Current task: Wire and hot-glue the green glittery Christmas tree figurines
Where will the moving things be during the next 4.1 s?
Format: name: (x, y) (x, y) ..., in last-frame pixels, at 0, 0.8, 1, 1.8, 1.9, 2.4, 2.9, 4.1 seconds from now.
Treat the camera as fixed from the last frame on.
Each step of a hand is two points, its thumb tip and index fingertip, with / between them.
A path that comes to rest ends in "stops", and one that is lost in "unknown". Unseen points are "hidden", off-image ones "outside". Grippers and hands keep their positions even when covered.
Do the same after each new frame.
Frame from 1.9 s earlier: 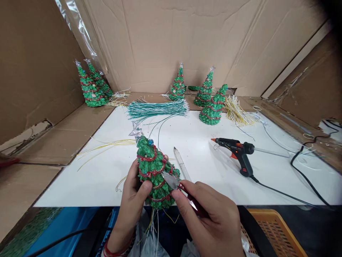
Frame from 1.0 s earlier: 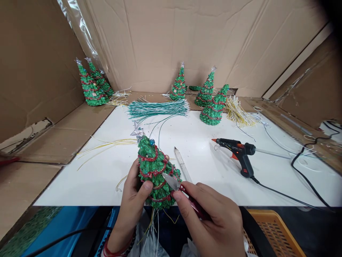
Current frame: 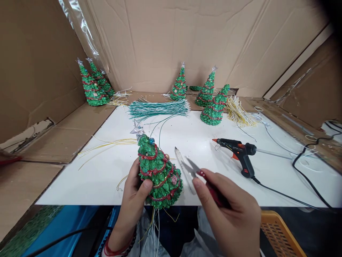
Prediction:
green glittery Christmas tree with star: (157, 171) (142, 180) (142, 185) (150, 175) (150, 178) (165, 170) (160, 170) (158, 172)
red thread snips: (204, 180) (204, 173) stops
left hand: (147, 178)/(147, 155) (122, 166)/(145, 156) (116, 165)/(140, 154) (131, 177)/(141, 164) (130, 182)/(143, 163) (140, 182)/(158, 157) (156, 191)/(155, 156) (166, 205)/(149, 162)
right hand: (196, 179)/(194, 179) (159, 218)/(171, 165) (146, 240)/(163, 172) (161, 219)/(180, 160) (157, 231)/(173, 163) (165, 196)/(181, 173) (163, 194)/(176, 177) (159, 206)/(177, 168)

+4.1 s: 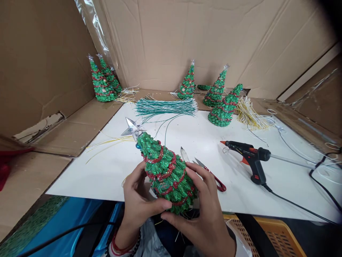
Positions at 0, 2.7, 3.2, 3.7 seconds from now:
green glittery Christmas tree with star: (165, 171) (177, 189) (179, 192) (178, 187)
left hand: (173, 206)/(156, 160) (165, 219)/(165, 158) (170, 224)/(170, 156) (169, 211)/(171, 155)

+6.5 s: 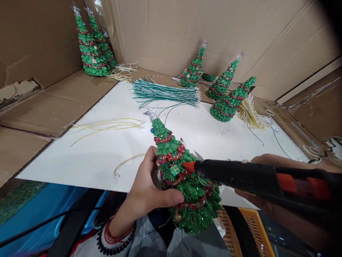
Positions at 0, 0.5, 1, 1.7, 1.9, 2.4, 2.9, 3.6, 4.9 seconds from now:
green glittery Christmas tree with star: (182, 177) (182, 177) (175, 161) (168, 156) (167, 155) (168, 154) (169, 153) stops
white wrapped pointed stick: (183, 143) (183, 143) (183, 143) (197, 152) (202, 155) (272, 184) (255, 158) (266, 185) (248, 212)
left hand: (184, 200)/(172, 158) (181, 201)/(171, 158) (178, 187)/(165, 153) (169, 175)/(155, 141) (168, 175)/(155, 141) (171, 176)/(156, 141) (172, 176)/(157, 141) (174, 179)/(159, 142) (177, 184)/(162, 144)

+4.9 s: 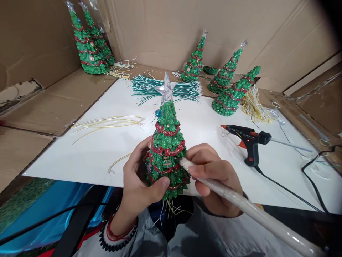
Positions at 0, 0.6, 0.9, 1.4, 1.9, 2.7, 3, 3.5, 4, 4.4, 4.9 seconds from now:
green glittery Christmas tree with star: (168, 146) (170, 146) (169, 145) (174, 149) (172, 151) (173, 150) (173, 150) (172, 151) stops
white wrapped pointed stick: hidden (235, 206) (233, 207) (228, 213) (232, 223) (233, 228) (232, 228) (230, 230) (256, 241) (257, 240) hidden
left hand: (175, 179)/(159, 140) (177, 179)/(161, 142) (178, 180)/(162, 142) (177, 179)/(165, 141) stops
right hand: (195, 194)/(188, 182) (193, 197)/(187, 185) (187, 189)/(191, 192) (192, 188)/(209, 207) (191, 192)/(208, 212) (192, 188)/(206, 210) (191, 189)/(205, 210) (190, 190)/(202, 209) (202, 190)/(198, 189) (198, 186)/(199, 197) (194, 169)/(228, 196)

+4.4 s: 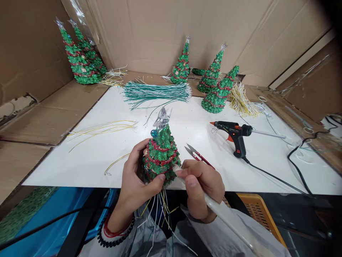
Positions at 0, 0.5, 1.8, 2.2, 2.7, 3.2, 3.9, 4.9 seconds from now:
white wrapped pointed stick: (222, 213) (230, 203) (208, 201) stops
right hand: (183, 178)/(184, 187) (177, 163)/(204, 182) (176, 172)/(196, 192) (177, 171)/(196, 190) (176, 170)/(194, 191) (177, 172)/(195, 191) (177, 172)/(194, 191) (180, 167)/(189, 189)

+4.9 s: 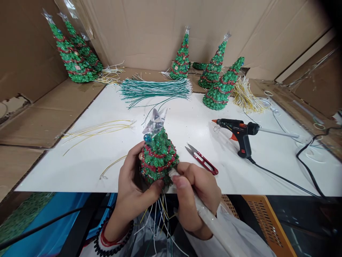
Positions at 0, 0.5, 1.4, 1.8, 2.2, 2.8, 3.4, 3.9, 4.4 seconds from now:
green glittery Christmas tree with star: (159, 153) (158, 153) (159, 154) (159, 153) (160, 154) (159, 154) (140, 158) (157, 151) (152, 160)
white wrapped pointed stick: (208, 216) (208, 216) (207, 216) (208, 217) (241, 219) (203, 151) (174, 135) stops
left hand: (164, 177)/(149, 143) (164, 178)/(148, 143) (164, 177)/(148, 143) (163, 177)/(148, 144) (164, 177)/(148, 143) (171, 177)/(147, 141) (135, 171)/(141, 148) (140, 155)/(149, 143) (150, 173)/(150, 145)
right hand: (180, 174)/(189, 199) (180, 174)/(189, 200) (177, 176)/(191, 199) (177, 180)/(195, 203) (186, 169)/(204, 197) (188, 149)/(200, 137) (173, 184)/(180, 145) (158, 192)/(176, 149) (160, 197)/(178, 146)

